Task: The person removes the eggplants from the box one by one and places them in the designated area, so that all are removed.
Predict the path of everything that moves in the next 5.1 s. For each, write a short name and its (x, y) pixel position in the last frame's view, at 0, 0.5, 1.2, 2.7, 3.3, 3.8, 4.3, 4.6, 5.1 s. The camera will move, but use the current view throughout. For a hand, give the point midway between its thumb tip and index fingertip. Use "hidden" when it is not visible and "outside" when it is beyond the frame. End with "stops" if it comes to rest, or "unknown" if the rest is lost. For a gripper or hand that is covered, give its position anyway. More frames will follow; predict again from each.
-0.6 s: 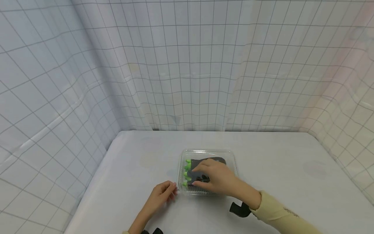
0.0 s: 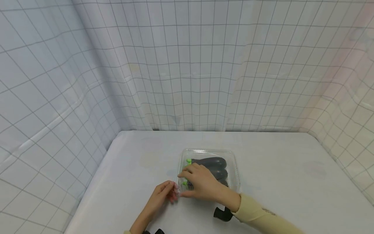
right hand: (173, 185) (171, 185) (170, 184) (172, 187) (170, 185) (170, 185) (171, 186) (172, 187) (188, 176)

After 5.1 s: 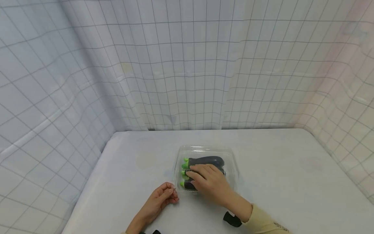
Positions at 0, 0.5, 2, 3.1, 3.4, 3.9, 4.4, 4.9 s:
clear plastic clamshell box: (206, 169) (207, 169) (206, 168) (205, 161) (205, 160) (205, 160) (204, 162) (204, 163)
right hand: (184, 177) (198, 174) (231, 157) (226, 129) (222, 133) (221, 139) (221, 143) (221, 145)

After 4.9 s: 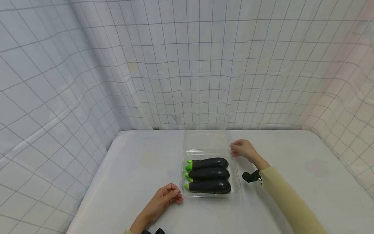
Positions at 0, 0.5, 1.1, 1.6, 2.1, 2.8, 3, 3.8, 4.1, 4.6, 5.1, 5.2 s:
dark eggplant with green stem: (208, 163) (208, 163) (208, 163) (208, 163) (208, 163) (207, 162) (207, 162) (206, 162) (206, 160) (215, 147) (236, 139) (240, 140)
left hand: (173, 191) (172, 190) (174, 184) (176, 177) stops
right hand: (225, 145) (224, 146) (230, 140) (217, 141) (206, 153) (202, 159) (203, 160) (203, 161) (204, 158) (212, 147) (232, 138) (236, 138)

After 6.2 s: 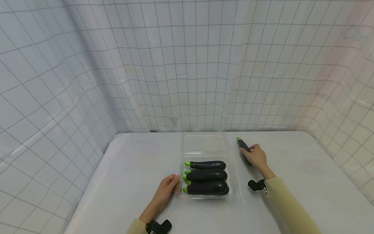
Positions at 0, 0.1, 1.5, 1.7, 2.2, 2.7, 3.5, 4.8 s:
dark eggplant with green stem: (206, 175) (206, 175) (206, 175) (206, 175) (206, 175) (206, 175) (205, 175) (205, 164)
right hand: (240, 149) (240, 149) (241, 150) (241, 149) (239, 142) (210, 153) (199, 174) (202, 166)

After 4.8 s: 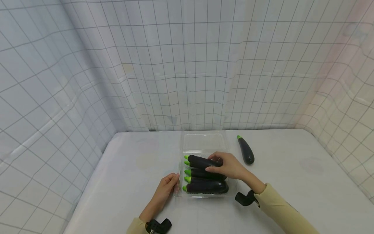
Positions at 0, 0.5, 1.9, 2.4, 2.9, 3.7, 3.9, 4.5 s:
dark eggplant with green stem: (205, 163) (208, 155) (253, 137) (257, 143) (257, 147) (256, 149) stops
right hand: (201, 164) (206, 157) (248, 139) (253, 143) (253, 147) (251, 147) (252, 146) (247, 141)

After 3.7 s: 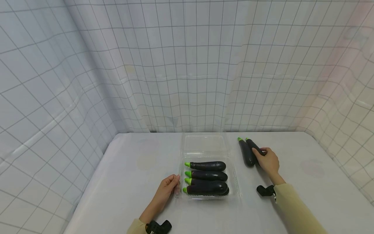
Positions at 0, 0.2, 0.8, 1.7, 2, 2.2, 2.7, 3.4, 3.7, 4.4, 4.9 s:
dark eggplant with green stem: (206, 189) (206, 189) (206, 189) (206, 189) (206, 189) (206, 189) (206, 189) (206, 187) (206, 186) (207, 170) (219, 160)
right hand: (252, 149) (252, 148) (248, 143) (202, 170) (197, 182) (196, 187) (197, 192) (199, 188) (199, 185) (205, 170) (216, 159)

